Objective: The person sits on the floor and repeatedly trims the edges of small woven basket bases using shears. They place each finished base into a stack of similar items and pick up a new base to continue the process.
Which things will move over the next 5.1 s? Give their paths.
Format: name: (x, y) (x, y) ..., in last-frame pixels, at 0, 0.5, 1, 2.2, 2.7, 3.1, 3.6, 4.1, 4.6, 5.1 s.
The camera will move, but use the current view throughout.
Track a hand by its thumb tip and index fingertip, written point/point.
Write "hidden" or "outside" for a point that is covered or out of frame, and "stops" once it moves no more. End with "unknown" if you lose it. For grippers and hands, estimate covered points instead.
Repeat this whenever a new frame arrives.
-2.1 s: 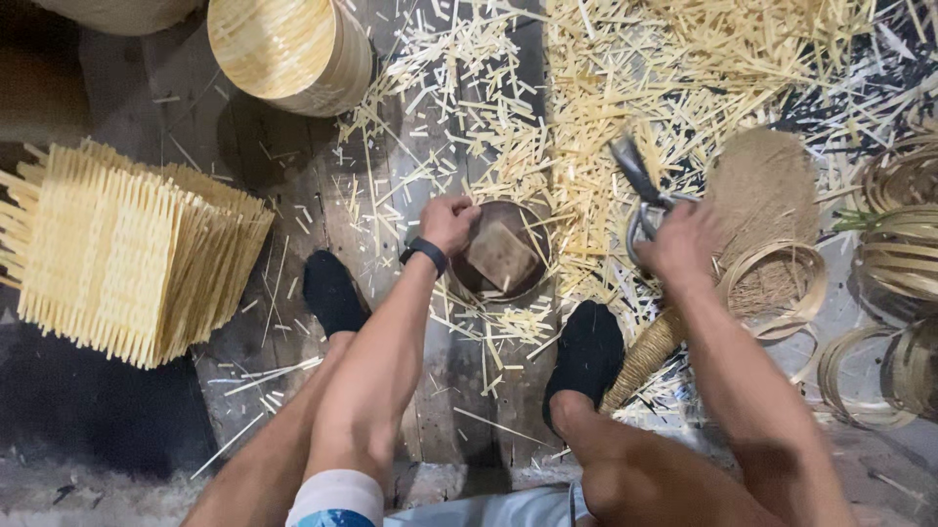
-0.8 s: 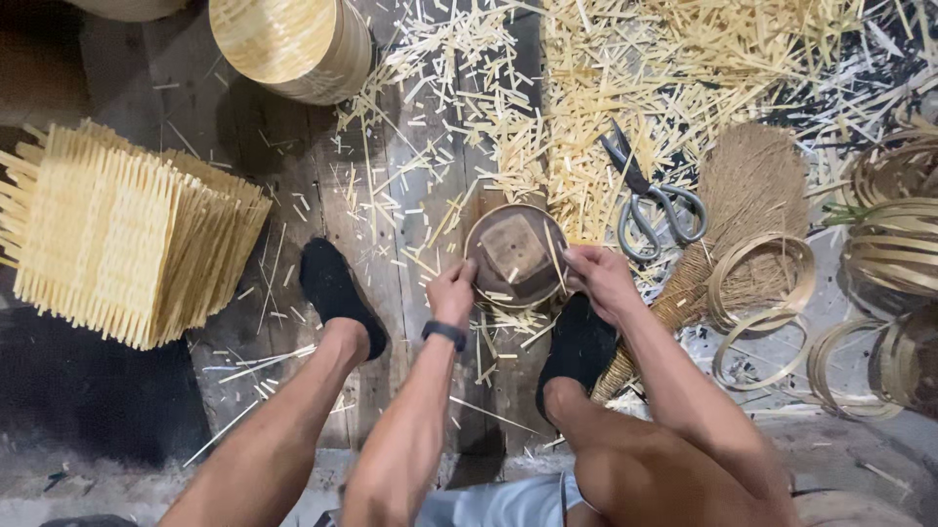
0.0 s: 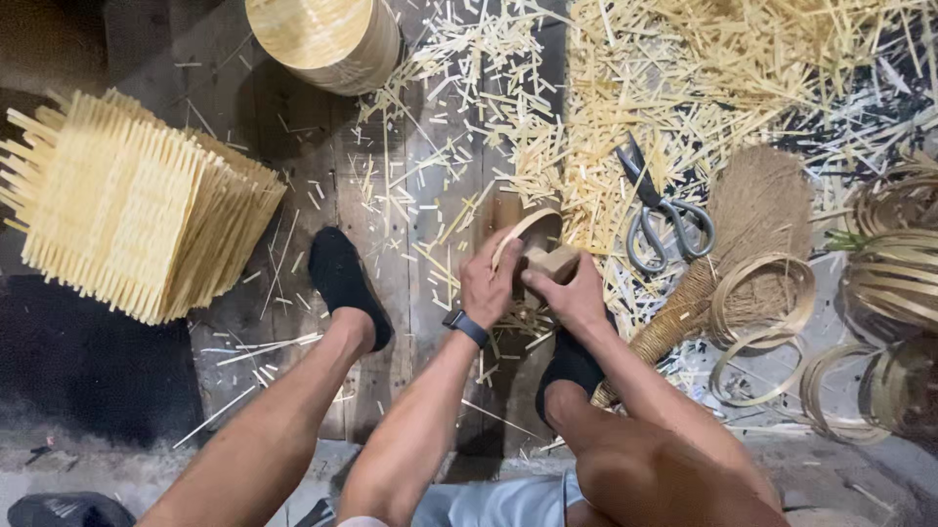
round wooden mold with block handle: (542, 255) (627, 246) (612, 258) (512, 222) (515, 245) (508, 241) hidden hidden hidden hidden
round woven bamboo basket base: (525, 243) (500, 249) (396, 56) outside stops
woven bamboo basket mat: (100, 205) (100, 205) (100, 205) (100, 205) (103, 208) (142, 118) (521, 236) (522, 235) (530, 234) (530, 234)
left hand: (516, 245)/(513, 231) (486, 238)/(470, 222) (401, 143)/(416, 126) (443, 229)/(435, 210) (171, 244)/(129, 224) (248, 236)/(246, 221) (485, 266)/(462, 240) (456, 239)/(449, 231) (431, 217)/(398, 197) (429, 201)/(406, 178)
right hand: (529, 279)/(559, 257) (655, 252)/(633, 232) (644, 262)/(629, 245) (559, 235)/(548, 234) (555, 258)/(553, 248) (602, 239)/(586, 236) (565, 241)/(566, 232) (624, 232)/(621, 233) (815, 270)/(826, 256) (922, 268)/(928, 266)

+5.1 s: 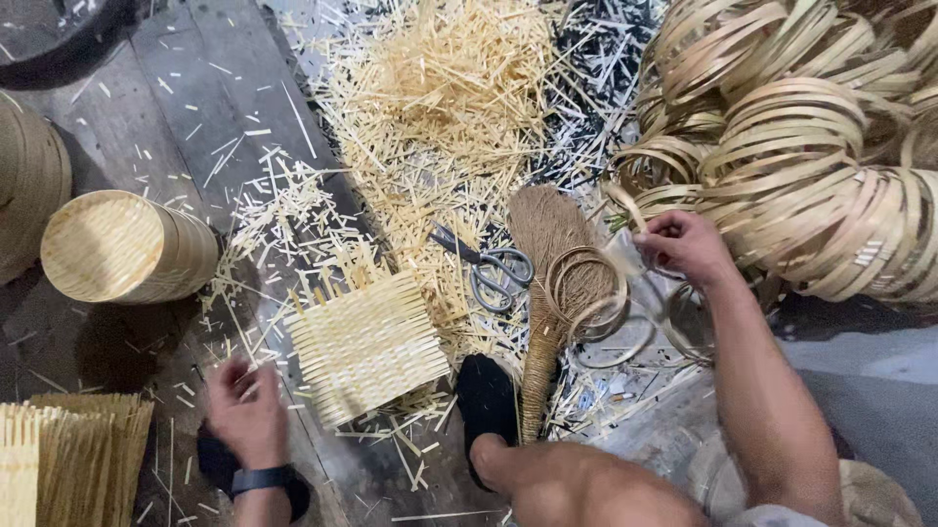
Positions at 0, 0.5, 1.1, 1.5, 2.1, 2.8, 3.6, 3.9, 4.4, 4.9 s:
woven bamboo basket mat: (365, 346) (365, 346) (365, 346) (365, 346) (365, 346) (365, 346) (365, 346) (365, 346) (365, 346) (382, 338)
thin bamboo hoop: (633, 222) (466, 331) (412, 472) (341, 371) (364, 378) (377, 346) (386, 343) (388, 342) (386, 349) (392, 342)
left hand: (277, 364)/(250, 356) (448, 355)/(463, 341) (290, 365)/(330, 424) (242, 363)/(267, 367) (282, 339)/(283, 375) (329, 361)/(323, 355) (342, 364)/(333, 359) (344, 361)/(333, 358) (342, 364)/(333, 364) (360, 310)/(361, 302)
right hand: (633, 241)/(638, 237) (474, 361)/(490, 327) (344, 431)/(327, 418) (389, 289)/(380, 314) (386, 299)/(408, 328) (412, 319)/(417, 311) (418, 313)/(423, 307) (421, 311)/(427, 307) (416, 324)/(423, 313) (381, 400)/(363, 354)

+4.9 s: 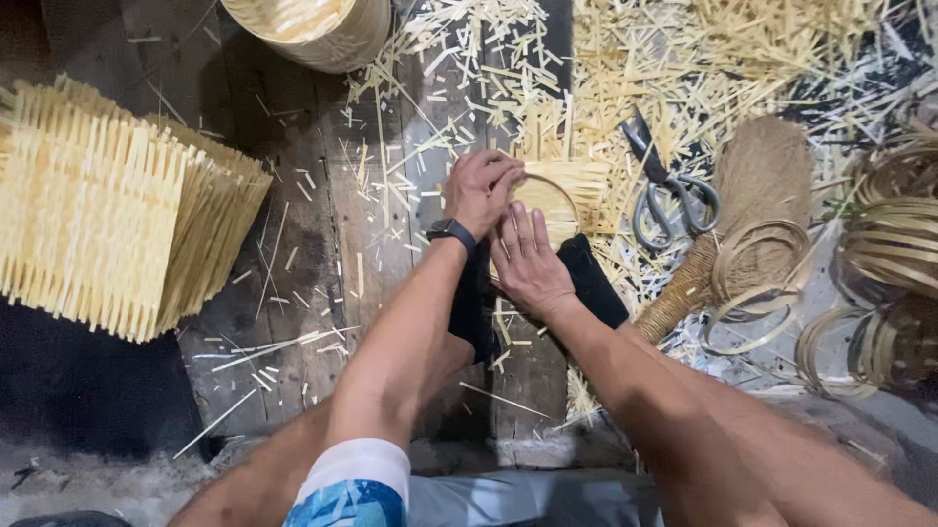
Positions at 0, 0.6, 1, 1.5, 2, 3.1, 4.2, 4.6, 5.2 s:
large metal shears: (663, 181) (663, 181) (660, 184) (656, 186) (712, 287) (603, 239) (594, 214) (598, 208) (606, 205)
round wooden mold with block handle: hidden hidden hidden (526, 231) (495, 239) (528, 215) (525, 229) stops
woven bamboo basket mat: (533, 217) (519, 223) (522, 222) (542, 249) (506, 242) (538, 219) (532, 229) (531, 217) (531, 220)
left hand: (514, 174)/(517, 165) (509, 167)/(501, 173) (506, 165)/(497, 165) (516, 276)/(531, 269) (516, 266)/(465, 219) (545, 242)/(524, 192) (531, 262)/(544, 217) (547, 244)/(493, 192) (525, 263)/(525, 190)
right hand: (490, 276)/(496, 222) (530, 166)/(531, 177) (652, 116)/(643, 112) (671, 232)/(691, 211) (683, 293)/(690, 282) (581, 256)/(603, 279) (605, 229)/(635, 215) (607, 221)/(636, 209) (614, 217)/(634, 204)

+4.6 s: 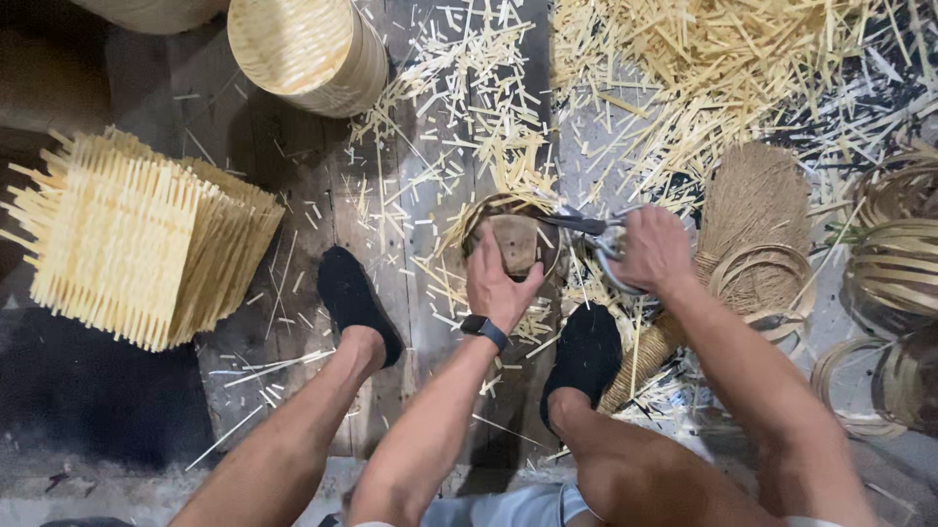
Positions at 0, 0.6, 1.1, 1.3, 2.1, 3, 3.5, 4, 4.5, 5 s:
large metal shears: (596, 231) (605, 228) (597, 231) (596, 238) (596, 237) (632, 213) (655, 200) stops
round wooden mold with block handle: (511, 243) (516, 247) (511, 248) (513, 250) (514, 252) (516, 257) (523, 272) (517, 273) (521, 265) (511, 251)
woven bamboo basket mat: (511, 244) (514, 247) (510, 248) (512, 250) (514, 253) (515, 257) (525, 267) (520, 269) (521, 263) (512, 251)
left hand: (538, 269)/(484, 219) (518, 286)/(515, 217) (537, 274)/(511, 218) (530, 284)/(521, 223) (531, 278)/(511, 215) (524, 292)/(534, 233) (504, 234)/(499, 224) (490, 235)/(482, 231) (481, 271)/(475, 274) (502, 290)/(506, 292)
right hand: (607, 244)/(639, 231) (615, 240)/(638, 226) (608, 243)/(639, 224) (607, 243)/(632, 229) (610, 248)/(633, 236) (630, 233)/(649, 227) (562, 251)/(565, 248) (559, 254)/(569, 249) (566, 271)/(567, 276) (545, 282)/(549, 289)

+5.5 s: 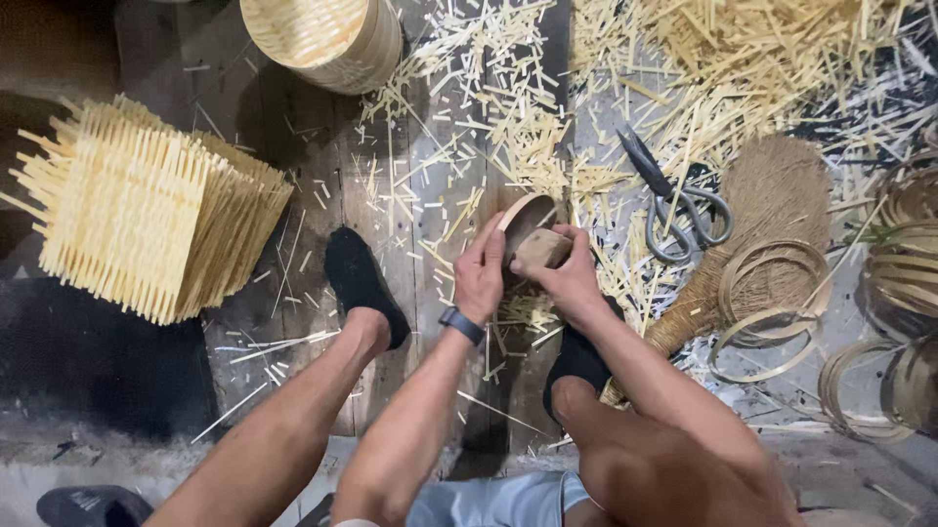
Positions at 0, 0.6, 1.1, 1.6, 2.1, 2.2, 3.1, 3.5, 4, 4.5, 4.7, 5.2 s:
round wooden mold with block handle: (535, 242) (647, 237) (648, 237) (646, 231) (607, 222) (574, 231) (514, 241) stops
woven bamboo basket mat: (525, 227) (481, 233) (352, 15) outside outside outside outside outside outside outside stops
woven bamboo basket mat: (120, 209) (120, 209) (120, 209) (120, 209) (120, 209) (120, 209) (120, 209) (120, 209) (120, 209) (120, 209) (117, 221) (80, 161)
left hand: (500, 237)/(498, 218) (520, 253)/(499, 236) (364, 115)/(382, 95) (320, 73)/(330, 53) (344, 88)/(321, 57) (399, 139)/(373, 108) (318, 88)/(307, 51) (320, 66)/(322, 50) (320, 70)/(325, 50) (288, 103)/(241, 51) (234, 225)/(151, 181) (136, 218)/(133, 223)
right hand: (518, 266)/(557, 226) (622, 261)/(676, 212) (622, 264)/(666, 214) (620, 260)/(664, 210) (606, 245)/(639, 202) (597, 240)/(591, 210) (567, 273)/(561, 280) (572, 274)/(565, 283) (571, 274)/(564, 282) (574, 276)/(566, 282) (574, 275)/(566, 283) (582, 266)/(571, 273)

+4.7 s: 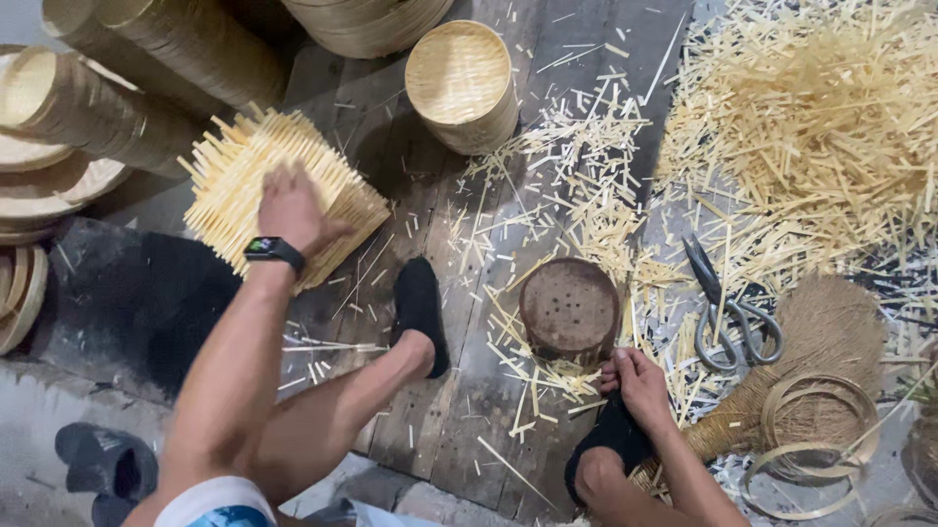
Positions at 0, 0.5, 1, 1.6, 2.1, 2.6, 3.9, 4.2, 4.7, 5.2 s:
woven bamboo basket mat: (267, 190) (294, 137) (589, 306) (591, 305) stops
thin bamboo hoop: (799, 479) (799, 479) (799, 479) (799, 479) (802, 485) (730, 368) (589, 340) (590, 311) (591, 293) (590, 298)
left hand: (351, 220)/(305, 168) (309, 190)/(304, 193) (557, 338)/(548, 308) (530, 300)/(526, 290) (505, 259)/(479, 239) (732, 391)/(779, 374) (565, 256)/(548, 280) (545, 249)/(539, 274) (542, 268)/(539, 264) (543, 285)/(536, 277)
right hand: (619, 352)/(609, 359) (629, 345)/(616, 349) (617, 320)/(626, 306) (648, 334)/(671, 325) (830, 462)/(834, 470) (803, 414)/(814, 397) (668, 292)/(670, 328) (688, 298)/(658, 313) (647, 306)/(656, 300) (647, 308)/(654, 302)

